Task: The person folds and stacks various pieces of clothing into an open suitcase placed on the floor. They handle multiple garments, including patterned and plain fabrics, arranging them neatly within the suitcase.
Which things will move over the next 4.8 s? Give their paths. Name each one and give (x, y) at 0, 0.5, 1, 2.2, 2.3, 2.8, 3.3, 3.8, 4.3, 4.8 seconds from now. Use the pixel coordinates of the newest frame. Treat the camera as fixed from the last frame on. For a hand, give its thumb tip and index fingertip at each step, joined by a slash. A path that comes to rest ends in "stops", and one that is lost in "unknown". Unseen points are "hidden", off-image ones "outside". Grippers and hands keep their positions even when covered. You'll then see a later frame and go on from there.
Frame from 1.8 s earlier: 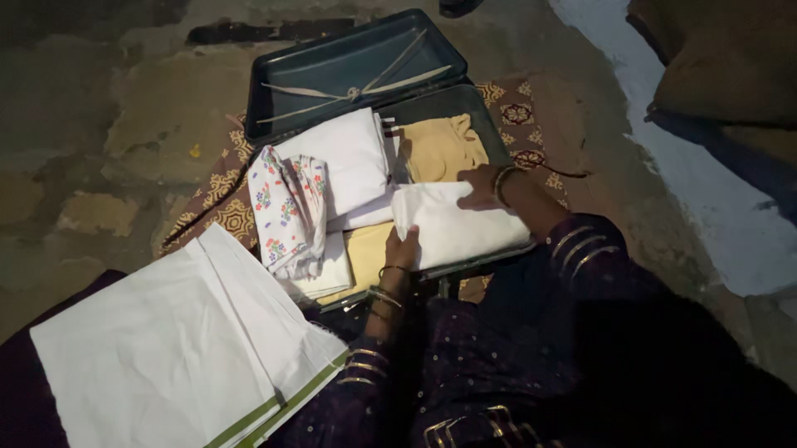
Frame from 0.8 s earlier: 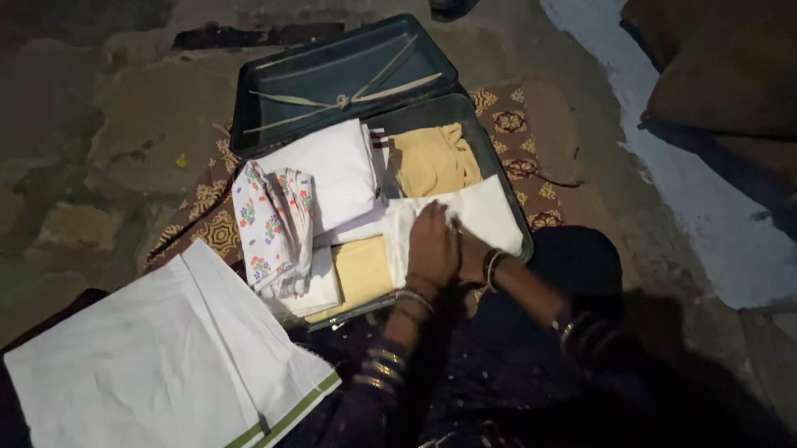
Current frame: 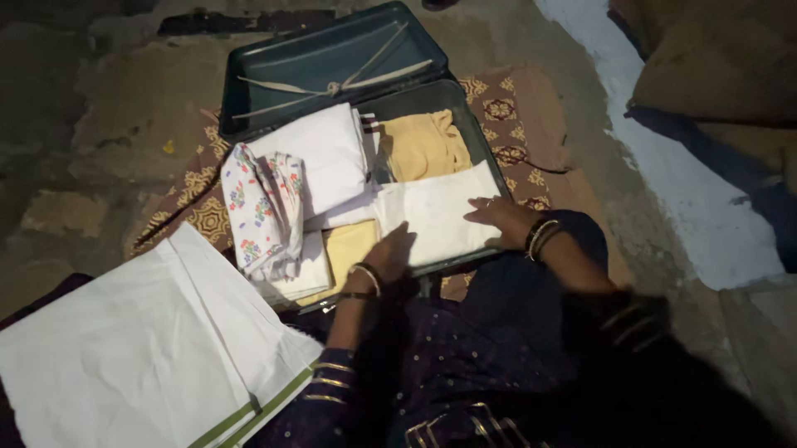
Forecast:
small folded plain white cloth: (438, 215) (430, 217) (426, 212) (411, 229) stops
floral print cloth: (264, 210) (264, 210) (264, 210) (261, 193) (264, 196) (210, 192) (359, 208) (393, 230) (395, 232) (380, 238)
left hand: (411, 250)/(416, 229) (413, 251)/(407, 249) (433, 239)/(430, 212) (288, 191)/(231, 178) (296, 202)/(219, 179) (236, 207)/(205, 206) (338, 228)/(342, 198) (399, 266)/(385, 217) (387, 260)/(376, 234) (416, 246)/(406, 203)
right hand: (487, 242)/(462, 209) (476, 220)/(435, 201) (473, 243)/(437, 194) (464, 232)/(444, 189) (438, 232)/(431, 188) (406, 248)/(408, 203) (445, 195)/(424, 206) (415, 223)/(422, 200) (429, 247)/(442, 197) (430, 240)/(435, 213)

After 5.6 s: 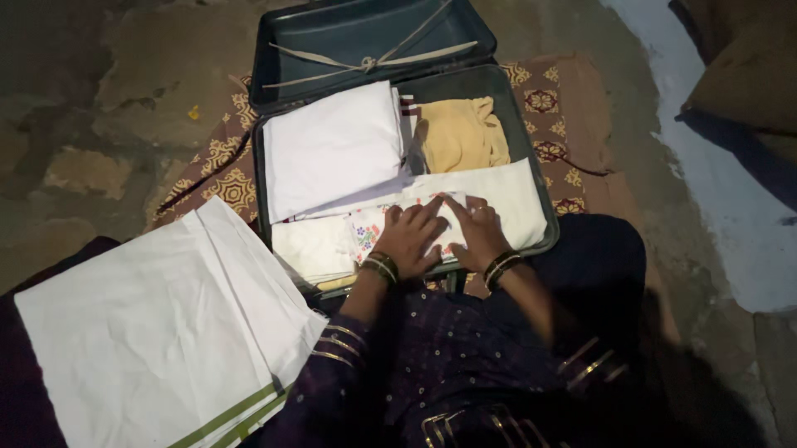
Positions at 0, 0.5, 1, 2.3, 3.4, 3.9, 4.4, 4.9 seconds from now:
floral print cloth: (408, 231) (402, 216) (400, 241) (419, 226) (410, 306) stops
white cloth with green border stripes: (166, 329) (166, 329) (166, 329) (166, 329) (166, 329) (151, 383) (123, 390) (84, 408)
left hand: (438, 252)/(442, 220) (442, 254)/(437, 207) (445, 241)/(438, 199) (408, 228)/(394, 191) (270, 279)/(207, 282) (254, 285)/(212, 281) (216, 294)/(185, 286) (181, 299)/(132, 273)
right hand: (451, 247)/(444, 191) (440, 263)/(435, 194) (445, 238)/(447, 187) (452, 208)/(446, 198) (448, 227)/(462, 200) stops

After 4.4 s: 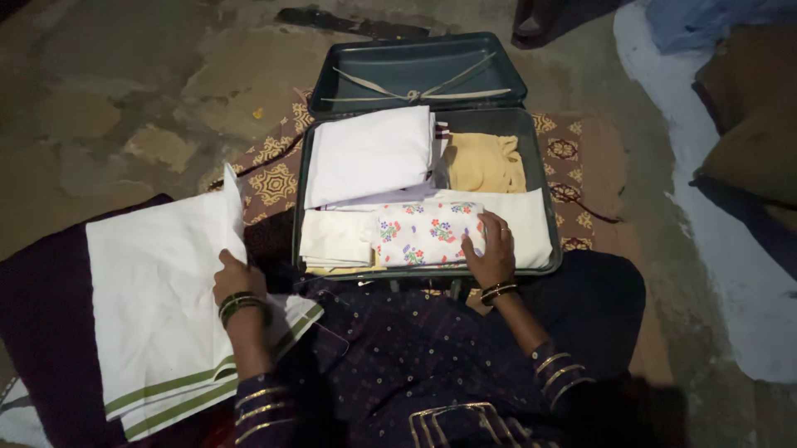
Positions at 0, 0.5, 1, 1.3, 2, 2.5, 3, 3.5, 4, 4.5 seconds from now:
white cloth with green border stripes: (181, 305) (178, 277) (346, 221) (384, 254) (361, 241) (374, 244) (367, 234) (426, 228) (434, 230) (436, 238)
left hand: (251, 266)/(227, 255) (231, 253)/(198, 223) (376, 237)/(364, 194) (473, 289)/(459, 256) (409, 270)/(396, 252) (404, 263)/(403, 264) (328, 232)/(344, 228) (296, 236)/(289, 220) (413, 317)/(417, 256) (391, 308)/(410, 290)
right hand: (467, 237)/(482, 215) (465, 238)/(480, 215) (470, 237)/(484, 214) (477, 247)/(481, 217) (411, 269)/(405, 239) (449, 255)/(458, 246) (424, 247)/(437, 227) (558, 244)/(581, 216) (478, 317)/(468, 251) (505, 299)/(501, 289)

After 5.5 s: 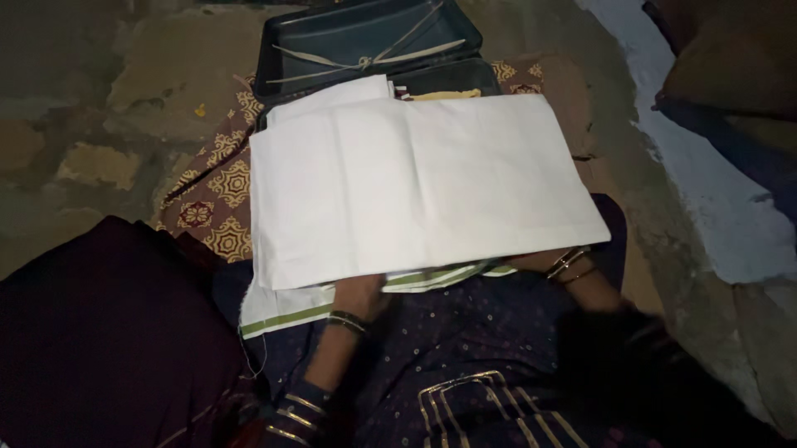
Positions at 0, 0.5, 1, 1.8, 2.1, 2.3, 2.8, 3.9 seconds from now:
white cloth with green border stripes: (421, 199) (420, 164) (424, 150) (430, 199) (429, 203) (429, 202) (426, 210) (352, 204)
left hand: (384, 284)/(383, 266) (379, 234)/(383, 214) (345, 229)/(346, 222) (395, 252)/(401, 234) (421, 195)/(411, 161) (358, 187)/(337, 159) (370, 202)/(358, 173) (259, 237)/(291, 221)
right hand: (489, 254)/(484, 215) (492, 220)/(494, 201) (523, 147)/(505, 120) (491, 234)/(478, 224) (435, 194)/(433, 164) (475, 168)/(479, 139) (546, 177)/(565, 176) (292, 217)/(300, 166)

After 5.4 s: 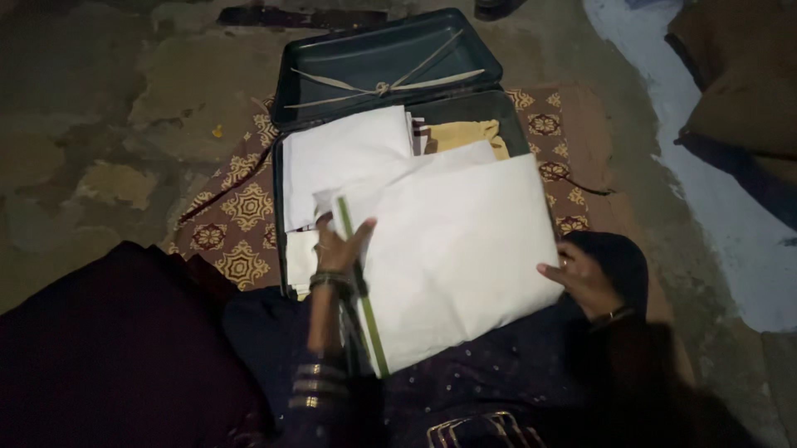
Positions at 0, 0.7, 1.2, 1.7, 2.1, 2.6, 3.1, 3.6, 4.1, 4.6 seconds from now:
white cloth with green border stripes: (442, 255) (460, 330) (489, 268) (430, 229) (433, 224) (423, 233) (426, 242) (440, 255) stops
left hand: (376, 225)/(336, 214) (355, 236)/(315, 229) (303, 189)/(296, 187) (297, 236)/(254, 220) (327, 244)/(295, 243) (268, 167)/(261, 181) (252, 254)/(259, 256) (287, 251)/(247, 245) (414, 169)/(405, 140) (394, 164)/(404, 133)
right hand: (539, 265)/(539, 249) (581, 283)/(566, 265) (730, 233)/(712, 220) (515, 261)/(509, 239) (473, 313)/(438, 283) (534, 289)/(496, 269) (505, 384)/(459, 358) (485, 386)/(466, 347) (441, 198)/(450, 168) (485, 196)/(505, 171)

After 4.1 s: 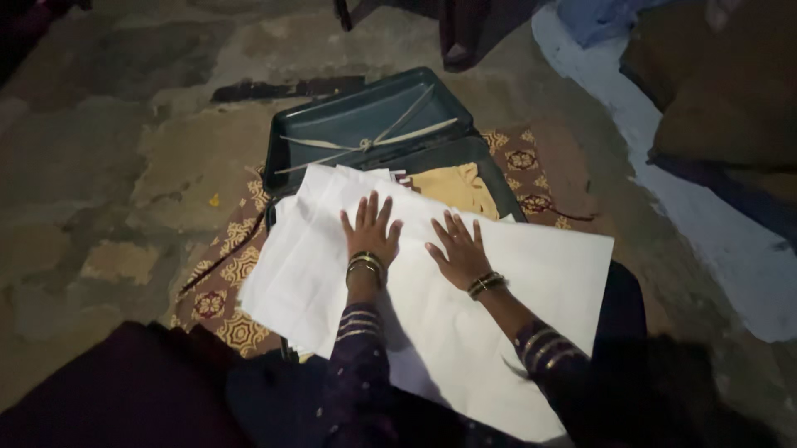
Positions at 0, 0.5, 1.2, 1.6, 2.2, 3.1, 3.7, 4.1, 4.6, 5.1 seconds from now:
white cloth with green border stripes: (430, 299) (429, 297) (435, 305) (434, 290) (434, 214) (444, 295) stops
left hand: (401, 221)/(390, 195) (383, 217)/(390, 188) (411, 222)/(410, 205) (342, 191)/(351, 184) (317, 275)/(328, 266) (448, 325)/(439, 291) (365, 279)/(337, 253) (344, 270)/(323, 237) (357, 249)/(360, 238) (345, 266)/(351, 239)
right hand: (428, 246)/(434, 217) (471, 241)/(487, 216) (488, 240)/(505, 226) (513, 228)/(514, 204) (553, 266)/(509, 244) (440, 318)/(426, 287) (486, 252)/(492, 222) (498, 235)/(515, 198) (470, 234)/(461, 211) (456, 238)/(444, 230)

